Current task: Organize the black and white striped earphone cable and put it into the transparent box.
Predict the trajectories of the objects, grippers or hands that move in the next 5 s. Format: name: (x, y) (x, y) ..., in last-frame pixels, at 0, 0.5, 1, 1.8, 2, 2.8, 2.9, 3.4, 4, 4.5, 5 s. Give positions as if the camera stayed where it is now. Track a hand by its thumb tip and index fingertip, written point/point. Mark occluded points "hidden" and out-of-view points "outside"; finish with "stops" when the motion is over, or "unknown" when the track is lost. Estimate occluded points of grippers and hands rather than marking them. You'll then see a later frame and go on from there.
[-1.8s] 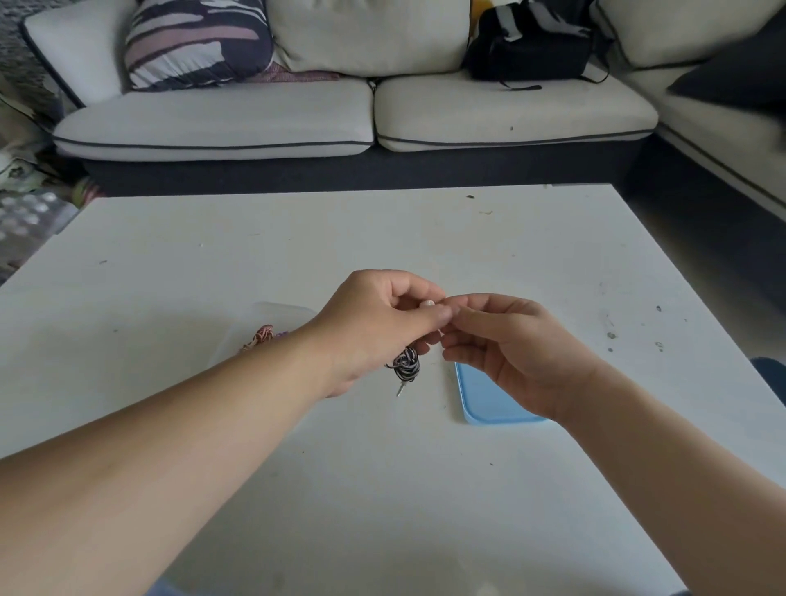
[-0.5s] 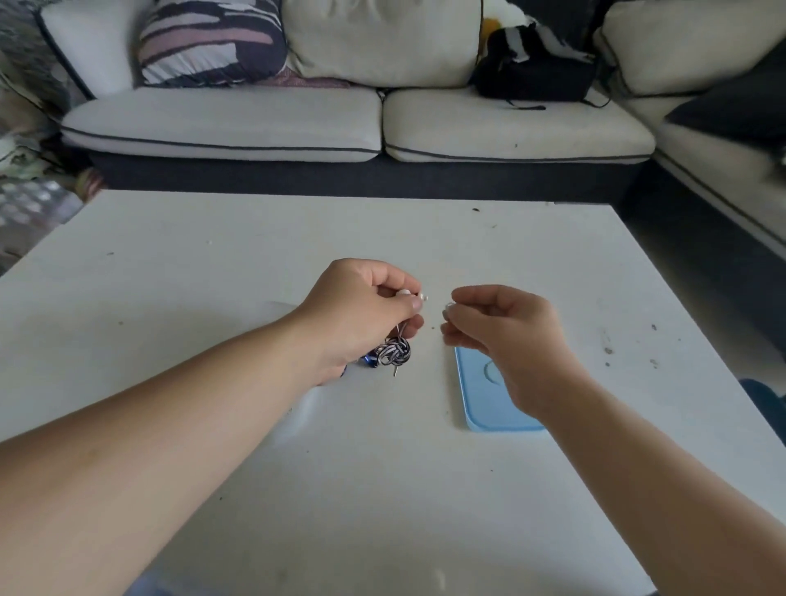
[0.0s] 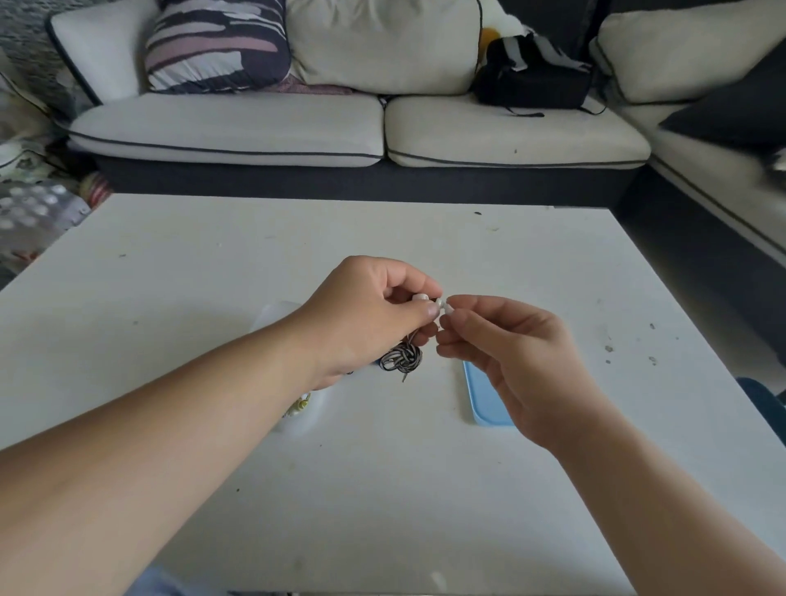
black and white striped earphones: (402, 355) (411, 353) (415, 352) (415, 353) (415, 351) (421, 348) (417, 347) (423, 351) (376, 338) (297, 310) (289, 321)
white ear tip: (445, 306) (451, 302) (456, 301) (453, 301) (452, 299) (444, 295) (443, 295) (448, 298) (396, 286) hidden hidden
left hand: (429, 309)/(437, 299) (435, 306)/(443, 296) (437, 306)/(447, 299) (437, 305)/(448, 301) (436, 302)/(445, 300) (439, 299)/(440, 292) (440, 297)/(441, 293) (438, 308)/(449, 295) (377, 297)/(391, 282) (281, 313)/(307, 299) (272, 352)/(279, 358)
right hand: (456, 323)/(449, 312) (455, 316)/(459, 307) (461, 315)/(466, 296) (458, 312)/(454, 315) (457, 311)/(452, 314) (460, 310)/(449, 303) (458, 308)/(450, 307) (462, 301)/(444, 310) (419, 299)/(412, 324) (336, 334)/(331, 345) (361, 330)/(350, 336)

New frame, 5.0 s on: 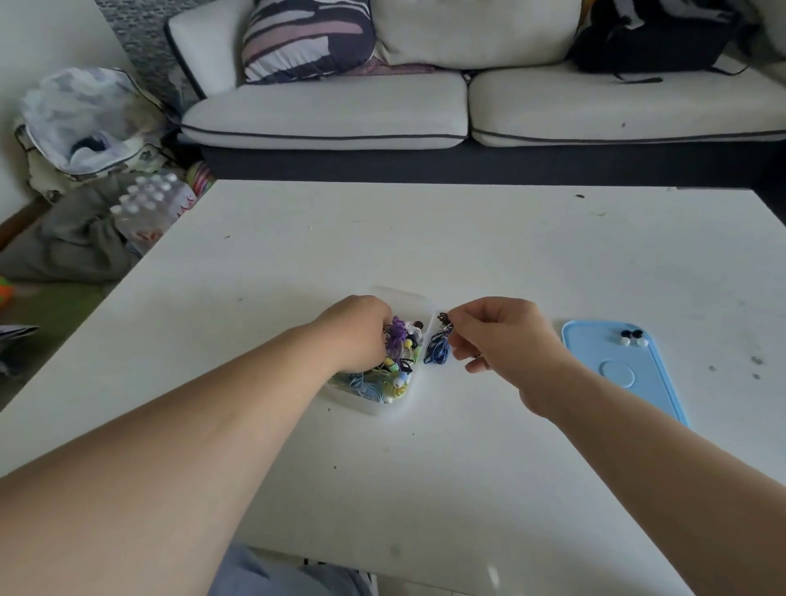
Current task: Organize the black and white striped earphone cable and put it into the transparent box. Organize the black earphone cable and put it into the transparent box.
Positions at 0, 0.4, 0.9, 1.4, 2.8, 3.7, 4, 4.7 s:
black and white striped earphones: (384, 307) (377, 316) (368, 327) stops
black earphones: (443, 322) (443, 322) (498, 333) (581, 293) (573, 348) (580, 342) (579, 328) (599, 327)
left hand: (368, 336)/(374, 343) (393, 321)/(400, 311) (456, 334)/(468, 330) (539, 311)/(547, 291) (589, 334)/(582, 334) (594, 306)/(586, 311) (587, 291)/(587, 292) (586, 290)/(587, 275)
right hand: (464, 321)/(451, 326) (536, 318)/(520, 306) (535, 353)/(526, 364) (587, 342)/(579, 311) (610, 317)/(597, 302) (600, 315)/(584, 303) (594, 329)/(574, 332) (613, 315)/(598, 315)

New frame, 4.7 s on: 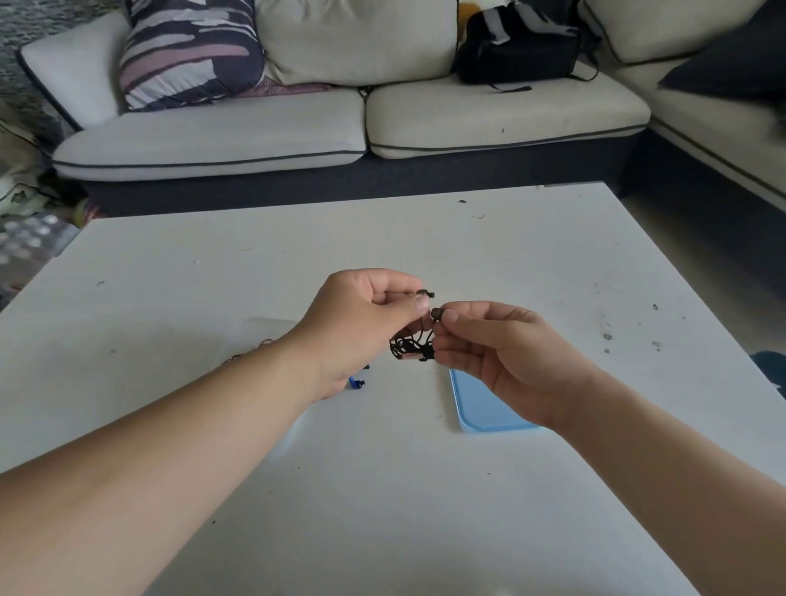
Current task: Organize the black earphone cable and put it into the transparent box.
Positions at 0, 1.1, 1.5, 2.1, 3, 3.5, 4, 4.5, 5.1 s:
black earphones: (413, 340) (467, 370) (464, 368) (420, 356) (407, 362) (410, 369) (416, 370) stops
black ear tip: hidden hidden hidden (463, 291) (442, 300) (446, 309) (453, 310) (444, 309) (446, 302)
left hand: (424, 301)/(425, 286) (472, 318)/(481, 307) (467, 317)/(476, 307) (424, 298)/(429, 288) (423, 305)/(426, 292) (426, 309)/(436, 302) (433, 311)/(442, 315) (427, 315)/(432, 308) (431, 311)/(433, 307)
right hand: (449, 322)/(438, 323) (521, 326)/(511, 334) (515, 333)/(510, 336) (465, 306)/(464, 295) (449, 316)/(439, 299) (453, 322)/(442, 308) (457, 325)/(451, 318) (454, 321)/(449, 317) (455, 313)/(447, 304)

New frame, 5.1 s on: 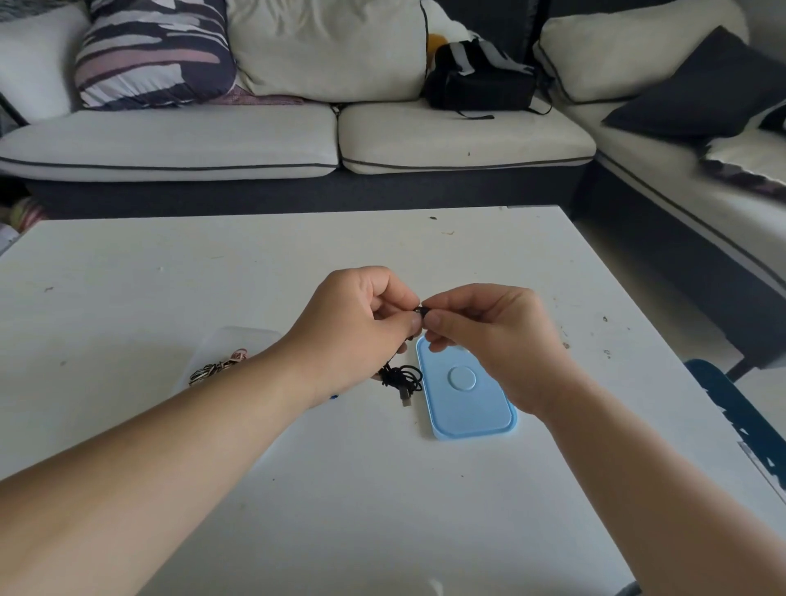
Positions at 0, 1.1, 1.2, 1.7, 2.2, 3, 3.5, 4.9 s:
black earphones: (400, 376) (400, 377) (397, 374) (402, 369) (413, 362) (425, 351) (419, 345) (395, 349)
black ear tip: (424, 311) (422, 315) (419, 312) (418, 306) (409, 297) (429, 295) (412, 288) (397, 279)
left hand: (412, 318)/(415, 315) (411, 323)/(412, 314) (406, 322)/(409, 309) (404, 314)/(410, 303) (406, 321)/(404, 297) (423, 313)/(419, 292) (406, 317)/(405, 290) (381, 311)/(381, 278)
right hand: (434, 321)/(427, 312) (429, 325)/(424, 323) (432, 319)/(423, 320) (430, 313)/(420, 324) (419, 325)/(411, 337) (479, 342)/(479, 344) (458, 303)/(458, 311) (413, 316)/(396, 308)

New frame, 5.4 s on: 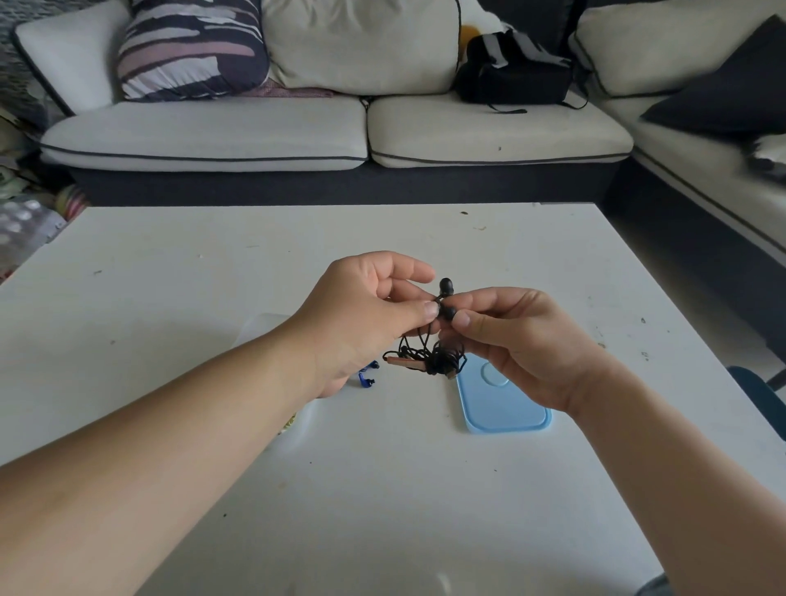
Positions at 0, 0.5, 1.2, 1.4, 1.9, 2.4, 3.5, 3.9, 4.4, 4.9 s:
black earphones: (432, 353) (432, 360) (432, 365) (426, 355) (422, 345) (426, 341) (424, 340) (424, 336) (432, 337) (431, 345)
black ear tip: (446, 284) (449, 290) (447, 297) (441, 290) (444, 281) (442, 274) (437, 270) (435, 263) (430, 262) (440, 272)
black ear tip: (450, 313) (450, 318) (445, 324) (440, 313) (444, 302) (443, 296) (439, 295) (438, 288) (438, 287) (444, 298)
left hand: (428, 312)/(431, 282) (435, 317)/(441, 283) (432, 326)/(434, 293) (425, 314)/(429, 284) (424, 306)/(428, 276) (427, 301)/(424, 270) (424, 295)/(420, 275) (427, 289)/(419, 271) (424, 292)/(416, 272) (429, 302)/(424, 274)
right hand: (458, 323)/(440, 313) (457, 326)/(440, 323) (452, 329)/(449, 330) (448, 322)/(439, 324) (453, 311)/(448, 314) (448, 306)/(442, 312) (447, 304)/(439, 308) (444, 302)/(433, 303) (450, 293)/(441, 301) (450, 309)/(441, 309)

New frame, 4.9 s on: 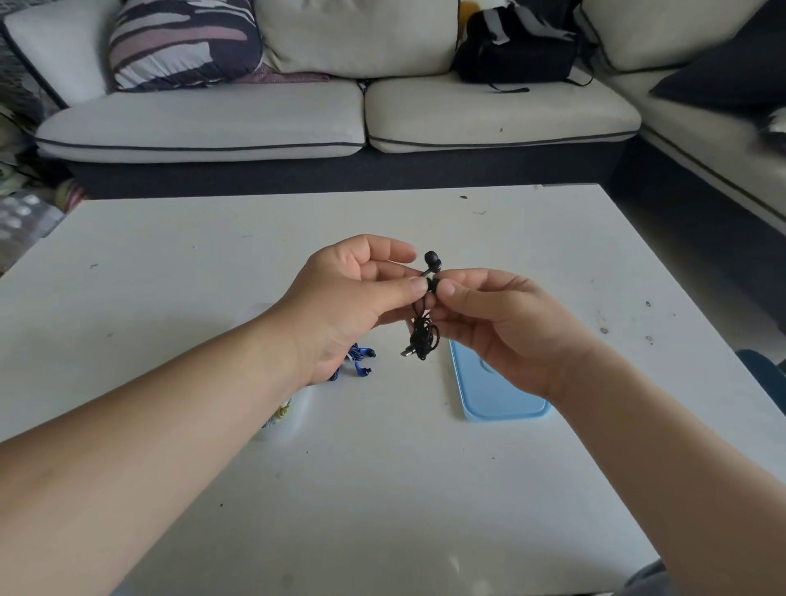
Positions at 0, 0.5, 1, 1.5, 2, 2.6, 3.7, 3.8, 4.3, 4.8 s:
black earphones: (422, 332) (420, 349) (416, 345) (420, 340) (416, 337) (417, 331) (420, 329) (419, 328) (416, 324) (415, 332)
black ear tip: (431, 257) (432, 274) (432, 274) (431, 267) (427, 266) (428, 258) (430, 256) (427, 255) (420, 253) (426, 257)
black ear tip: (435, 284) (437, 303) (432, 298) (433, 291) (435, 290) (433, 284) (432, 281) (431, 281) (425, 278) (429, 286)
left hand: (420, 288)/(415, 259) (423, 308)/(424, 280) (420, 302)/(415, 271) (417, 298)/(412, 268) (415, 296)/(410, 271) (419, 285)/(417, 266) (414, 284)/(410, 270) (413, 283)/(409, 270) (417, 281)/(403, 269) (414, 289)/(408, 269)
right hand: (442, 295)/(432, 295) (446, 312)/(441, 306) (440, 307)/(429, 310) (442, 303)/(436, 303) (442, 293)/(435, 306) (442, 287)/(431, 296) (440, 287)/(429, 294) (439, 289)/(428, 294) (437, 285)/(428, 290) (438, 297)/(429, 294)

